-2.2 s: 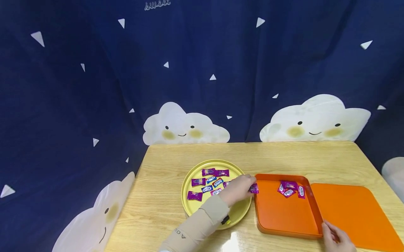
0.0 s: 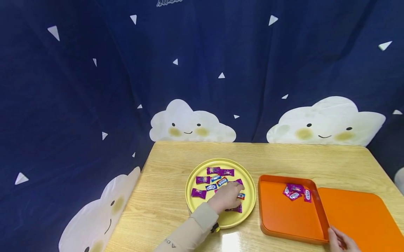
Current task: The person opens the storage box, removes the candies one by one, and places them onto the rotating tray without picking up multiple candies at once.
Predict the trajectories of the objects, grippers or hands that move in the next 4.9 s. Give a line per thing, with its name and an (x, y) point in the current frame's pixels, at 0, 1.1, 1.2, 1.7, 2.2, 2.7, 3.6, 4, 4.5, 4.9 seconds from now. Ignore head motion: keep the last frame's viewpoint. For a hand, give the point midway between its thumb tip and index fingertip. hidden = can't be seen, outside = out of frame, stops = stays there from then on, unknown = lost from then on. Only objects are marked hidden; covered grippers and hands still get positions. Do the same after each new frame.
small magenta candy with white label: (294, 196) (294, 196) hidden hidden hidden hidden hidden (298, 196) (287, 191) (263, 188)
left hand: (244, 195) (302, 189) (306, 190) (304, 197) (303, 197) (303, 199) (302, 199) (302, 197) (290, 192) (267, 189)

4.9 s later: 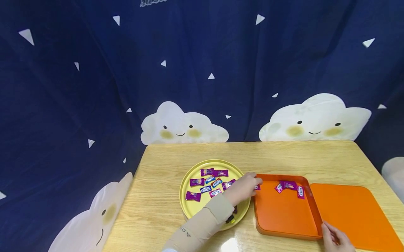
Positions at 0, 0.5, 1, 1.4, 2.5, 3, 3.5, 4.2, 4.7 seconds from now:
small magenta candy with white label: (257, 188) (226, 189) (209, 198) (208, 203) (209, 203) (205, 204) stops
left hand: (261, 188) (229, 189) (215, 199) (210, 204) (212, 199) (231, 181) (263, 182) (287, 191) (285, 191)

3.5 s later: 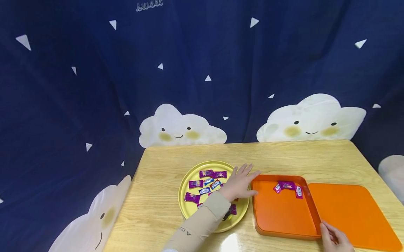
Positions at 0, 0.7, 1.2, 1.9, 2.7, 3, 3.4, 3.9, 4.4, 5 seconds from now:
small magenta candy with white label: (278, 188) (278, 188) hidden hidden hidden hidden hidden (279, 180) (257, 175) (229, 183)
left hand: (261, 183) (285, 191) (283, 191) (283, 188) (280, 189) (280, 188) (280, 189) (278, 185) (256, 180) (229, 188)

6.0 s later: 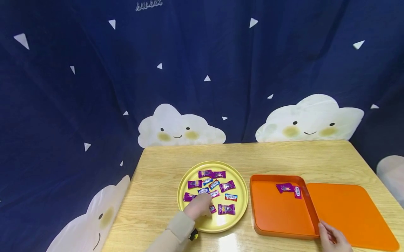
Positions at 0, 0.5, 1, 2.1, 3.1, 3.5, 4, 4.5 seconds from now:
left hand: (211, 213) (210, 211) (210, 211) (249, 168) (290, 190) (292, 192) stops

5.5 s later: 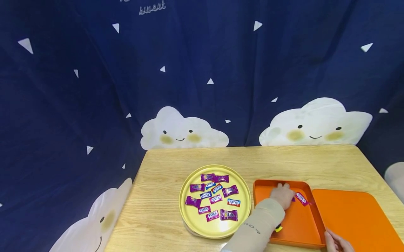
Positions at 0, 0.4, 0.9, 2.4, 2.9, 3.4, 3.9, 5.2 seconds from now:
large purple wrapped candy: (293, 200) (291, 200) (294, 197) (226, 200) (201, 214) (198, 218) (199, 218) hidden
left hand: (294, 199) (292, 199) (293, 197) (225, 202) (201, 215) (196, 220) (198, 221) (241, 179)

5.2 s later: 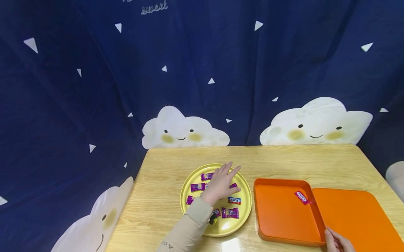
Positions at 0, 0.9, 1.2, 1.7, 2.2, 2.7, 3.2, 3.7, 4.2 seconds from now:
small magenta candy with white label: (302, 197) (302, 197) (302, 197) (306, 201) (304, 203) (301, 204) (299, 206) (297, 202) (289, 194)
left hand: (242, 178) (296, 186) (304, 195) (307, 202) (305, 204) (302, 200) (299, 206) (299, 203) (289, 196)

